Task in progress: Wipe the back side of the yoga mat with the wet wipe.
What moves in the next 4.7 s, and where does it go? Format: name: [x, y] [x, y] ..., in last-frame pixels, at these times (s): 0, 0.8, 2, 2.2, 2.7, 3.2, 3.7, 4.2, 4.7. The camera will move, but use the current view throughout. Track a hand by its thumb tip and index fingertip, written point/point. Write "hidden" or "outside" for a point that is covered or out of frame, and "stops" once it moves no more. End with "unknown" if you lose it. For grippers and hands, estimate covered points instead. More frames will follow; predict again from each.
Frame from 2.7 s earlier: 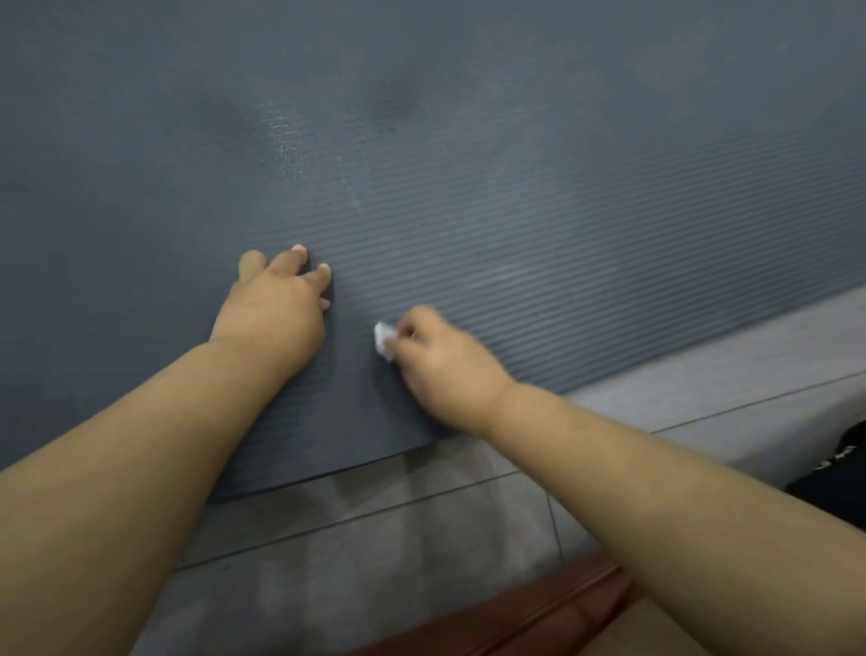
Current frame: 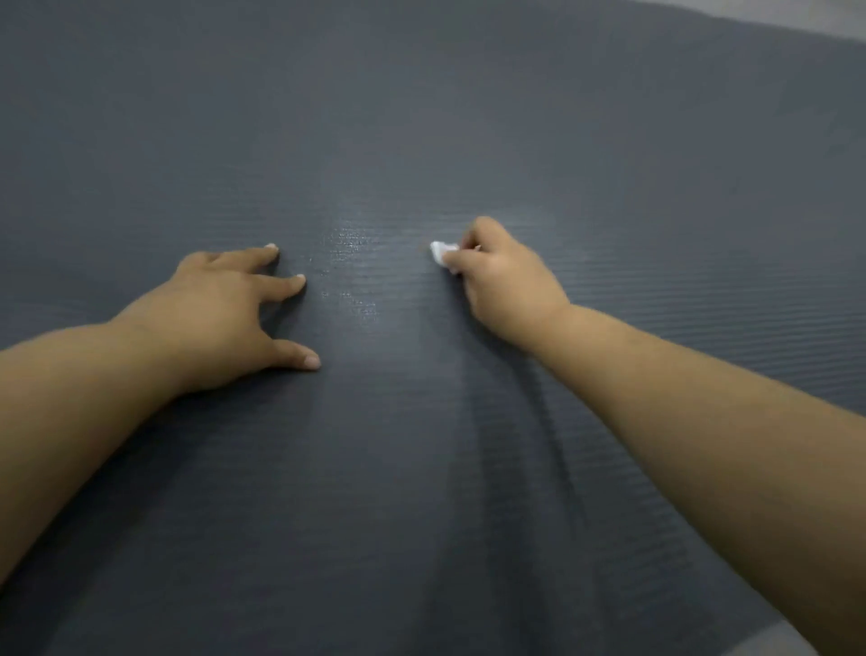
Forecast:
gray ribbed yoga mat: [474, 284] [474, 284] [474, 284] [474, 284] [474, 284] [608, 287] [744, 326] [728, 413] [728, 413]
crumpled white wet wipe: [444, 254] [468, 348] outside [531, 559] [467, 630] [645, 572] [696, 609] [613, 588] [609, 571]
left hand: [331, 359]/[310, 266] [324, 458]/[313, 352] [309, 629]/[312, 507] [312, 610]/[317, 496] [310, 644]/[305, 547] outside/[387, 607] outside/[483, 623] [447, 644]/[444, 486] [422, 611]/[425, 483]
right hand: [446, 263]/[444, 256] [468, 352]/[470, 358] outside [531, 566]/[527, 567] outside/[440, 631] [662, 647]/[662, 625] [715, 630]/[675, 571] [622, 612]/[604, 580] [617, 609]/[597, 572]

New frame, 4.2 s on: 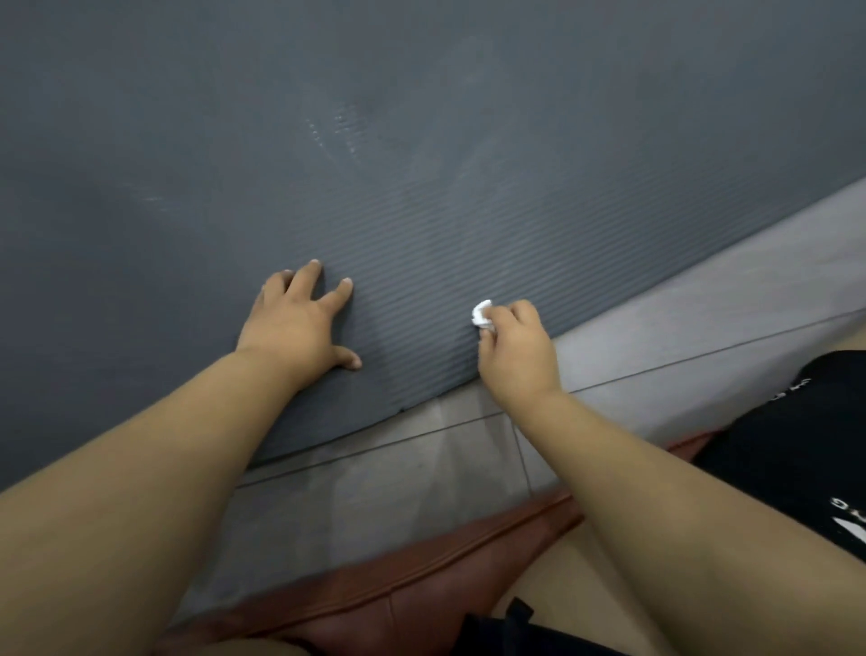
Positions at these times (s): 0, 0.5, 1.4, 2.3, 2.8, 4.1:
crumpled white wet wipe: [483, 315] [475, 302] [458, 222] [451, 155] [432, 114] [267, 132]
left hand: [367, 359]/[349, 271] [339, 334]/[335, 272] [277, 304]/[314, 290] [266, 235]/[260, 217] [248, 219]/[249, 205] [211, 189]/[193, 142]
right hand: [488, 325]/[480, 315] [479, 319]/[472, 309] [461, 226]/[465, 229] [455, 157]/[456, 154] [432, 106]/[436, 113] [275, 122]/[276, 124]

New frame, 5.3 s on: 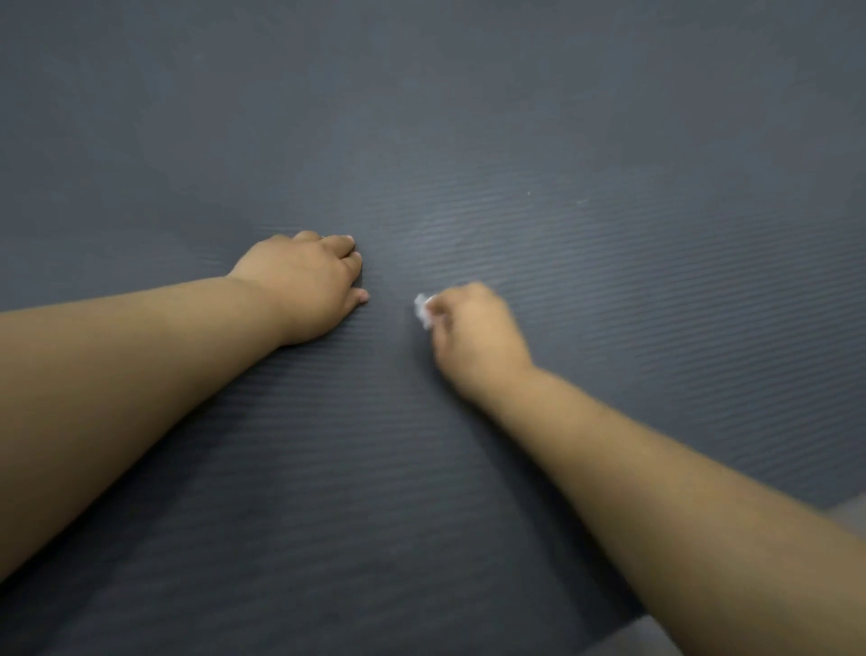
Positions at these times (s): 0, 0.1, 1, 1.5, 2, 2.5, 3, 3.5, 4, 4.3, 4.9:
gray ribbed yoga mat: [528, 230] [528, 230] [528, 230] [528, 230] [528, 230] [528, 230] [572, 211] [558, 228] stops
crumpled white wet wipe: [425, 310] [401, 350] [401, 491] [449, 564] [478, 568] [496, 540] [732, 458] [783, 465] [704, 485] [607, 544] [597, 497]
left hand: [373, 289]/[359, 255] [367, 318]/[352, 285] [367, 407]/[352, 336] [386, 567]/[381, 458] [369, 552]/[372, 441] [387, 568]/[383, 470] [588, 550]/[555, 461] [588, 532]/[595, 449] [516, 522]/[561, 466] [501, 521]/[548, 470] [464, 449]/[520, 394]
right hand: [433, 301]/[434, 310] [409, 351]/[405, 342] [416, 514]/[401, 491] [448, 581]/[447, 572] [494, 587]/[486, 576] [521, 593]/[491, 538] [757, 501]/[742, 467] [800, 489]/[783, 468] [721, 505]/[699, 471] [625, 599]/[615, 562] [617, 513]/[610, 502]

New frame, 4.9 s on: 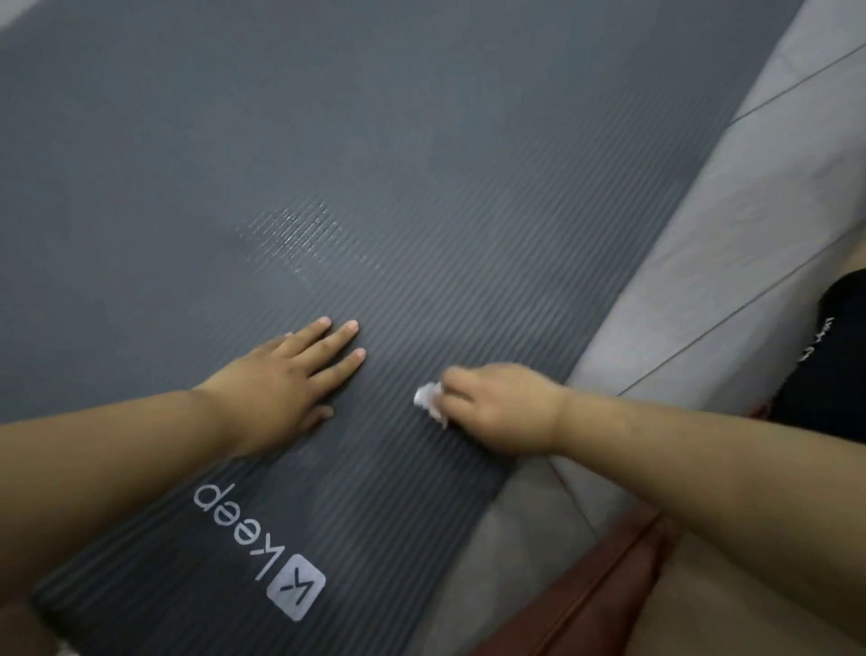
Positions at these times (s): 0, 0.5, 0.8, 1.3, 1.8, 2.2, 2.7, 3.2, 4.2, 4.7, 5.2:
crumpled white wet wipe: [432, 400] [389, 396] [423, 254] [399, 215] [364, 188] [372, 154] [315, 149] [225, 256] [289, 206] [341, 277] [399, 328]
left hand: [308, 427]/[341, 353] [320, 394]/[344, 335] [298, 382]/[315, 322] [273, 370]/[256, 300] [231, 347]/[210, 287] [228, 349]/[206, 288] [191, 358]/[170, 305] [179, 360]/[166, 306] [173, 371]/[156, 334] [166, 372]/[163, 344] [248, 426]/[227, 344]
right hand: [448, 404]/[448, 398] [386, 403]/[386, 383] [423, 265]/[422, 240] [403, 221]/[397, 204] [368, 194]/[358, 184] [379, 154]/[368, 144] [322, 149]/[322, 140] [225, 260]/[217, 253] [291, 212]/[298, 215] [349, 286]/[338, 268] [404, 339]/[398, 328]

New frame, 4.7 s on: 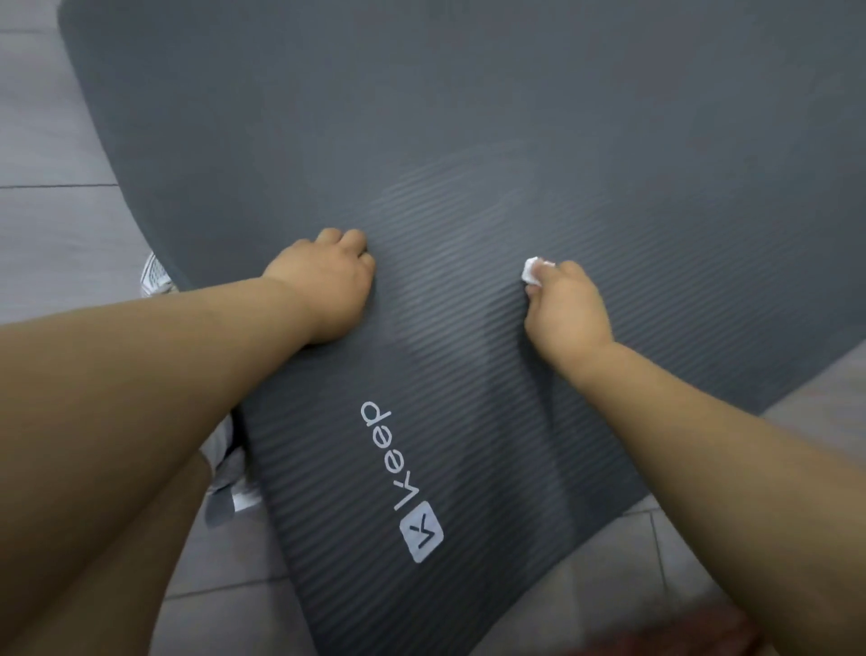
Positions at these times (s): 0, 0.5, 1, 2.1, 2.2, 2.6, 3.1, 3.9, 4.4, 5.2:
gray ribbed yoga mat: [541, 189] [541, 189] [541, 189] [552, 222] [555, 218] [594, 175] [578, 187] stops
crumpled white wet wipe: [534, 272] [571, 342] [567, 413] [524, 507] [534, 497] [676, 437] [710, 392] [616, 466] [568, 459] [624, 326]
left hand: [366, 284]/[364, 257] [413, 365]/[421, 284] [439, 436]/[457, 358] [383, 573]/[413, 450] [386, 593]/[422, 452] [518, 516]/[535, 409] [532, 459]/[557, 387] [521, 435]/[527, 388] [504, 416]/[502, 351] [467, 360]/[467, 309]
right hand: [541, 284]/[532, 262] [576, 354]/[567, 341] [573, 436]/[558, 409] [556, 553]/[506, 500] [576, 549]/[539, 506] [686, 471]/[689, 463] [718, 405]/[700, 376] [623, 472]/[612, 453] [582, 471]/[559, 448] [630, 338]/[613, 330]

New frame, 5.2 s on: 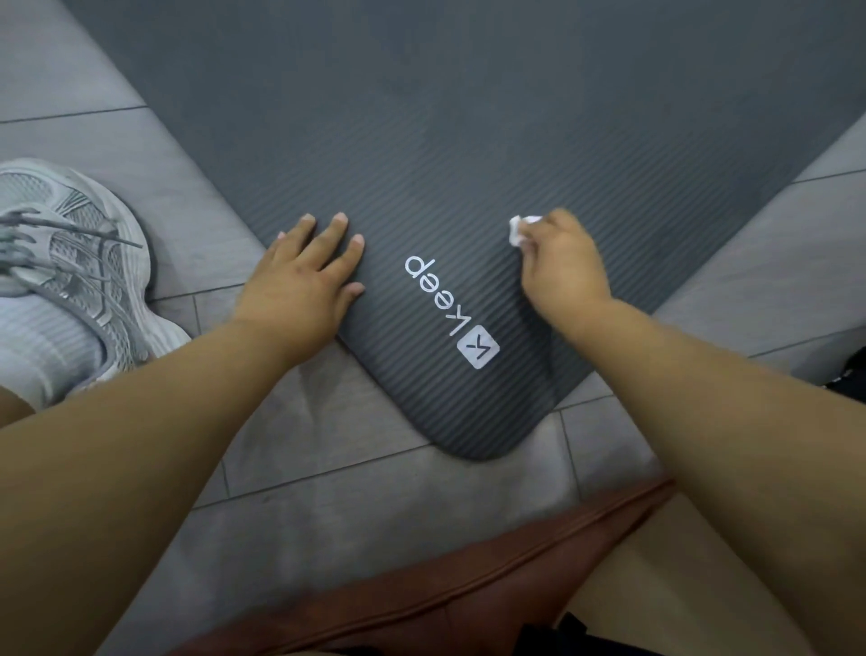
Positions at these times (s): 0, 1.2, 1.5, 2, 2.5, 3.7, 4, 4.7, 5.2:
crumpled white wet wipe: [522, 230] [357, 265] [463, 153] [438, 119] [403, 110] [345, 69] [243, 217] [593, 296] [576, 304]
left hand: [359, 281]/[356, 229] [295, 239]/[291, 209] [280, 223]/[271, 191] [271, 228]/[269, 196] [256, 206]/[250, 184] [199, 167]/[195, 118] [175, 158]/[180, 125] [403, 398]/[427, 341] [464, 438]/[503, 386]
right hand: [528, 241]/[514, 236] [378, 292]/[351, 273] [476, 171]/[460, 169] [449, 131]/[434, 126] [416, 125]/[398, 121] [358, 81]/[354, 66] [272, 243]/[254, 230] [651, 378]/[613, 335] [614, 342]/[601, 325]

